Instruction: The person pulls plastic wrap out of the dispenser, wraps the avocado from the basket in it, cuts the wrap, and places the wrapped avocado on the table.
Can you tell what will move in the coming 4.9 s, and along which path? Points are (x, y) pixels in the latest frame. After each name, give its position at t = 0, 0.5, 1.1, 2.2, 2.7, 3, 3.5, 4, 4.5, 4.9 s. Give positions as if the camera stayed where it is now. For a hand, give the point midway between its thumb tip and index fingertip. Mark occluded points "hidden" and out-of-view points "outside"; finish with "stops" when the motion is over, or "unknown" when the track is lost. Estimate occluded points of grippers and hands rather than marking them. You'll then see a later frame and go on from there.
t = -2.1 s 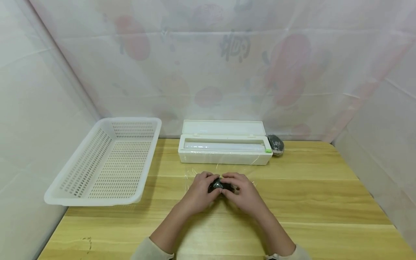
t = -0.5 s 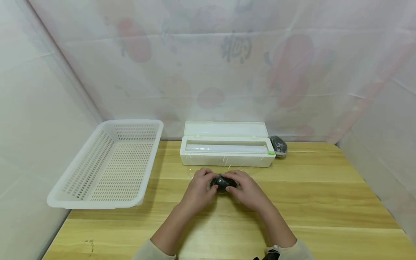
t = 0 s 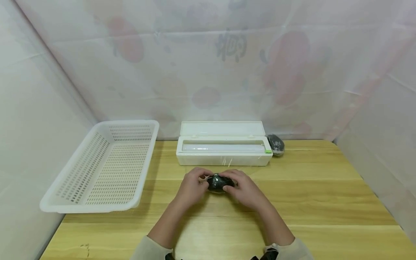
dark green avocado: (220, 183) (220, 182) (221, 181) (223, 175) (222, 172) (223, 170) stops
left hand: (216, 180) (223, 181) (224, 183) (228, 178) (228, 173) (227, 170) (228, 170) (226, 170) (223, 168) (227, 171)
right hand: (227, 182) (228, 181) (230, 180) (233, 172) (236, 168) (237, 170) (231, 173) stops

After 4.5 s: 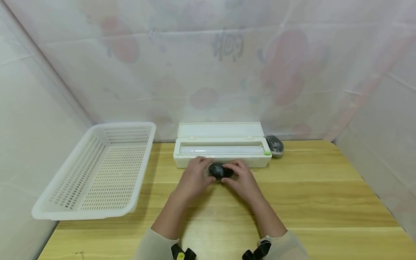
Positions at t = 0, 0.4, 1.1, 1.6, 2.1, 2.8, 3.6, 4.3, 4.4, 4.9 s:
sheet of clear plastic wrap: (221, 168) (221, 168) (223, 169) (223, 169) (224, 170) (224, 170) (224, 170) (228, 171) (229, 171) (231, 172)
right hand: (228, 174) (228, 174) (240, 168) (239, 170) (238, 171) (236, 172) (240, 170) (248, 168) (254, 166) (270, 150)

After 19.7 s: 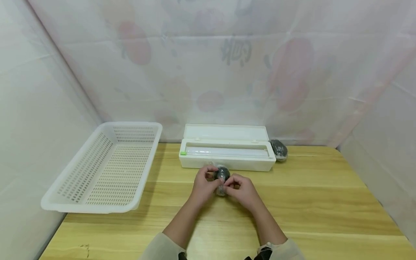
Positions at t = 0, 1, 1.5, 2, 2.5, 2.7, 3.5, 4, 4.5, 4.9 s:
dark green avocado: (222, 178) (224, 179) (225, 181) (225, 181) (224, 179) (224, 180) (226, 181) (228, 182) (227, 184) (226, 185)
left hand: (227, 176) (230, 179) (231, 183) (231, 184) (228, 184) (228, 184) (227, 184) stops
right hand: (230, 188) (232, 178) (235, 177) (235, 175) (233, 180) (233, 179) (230, 178) (229, 180) (226, 181) (234, 174)

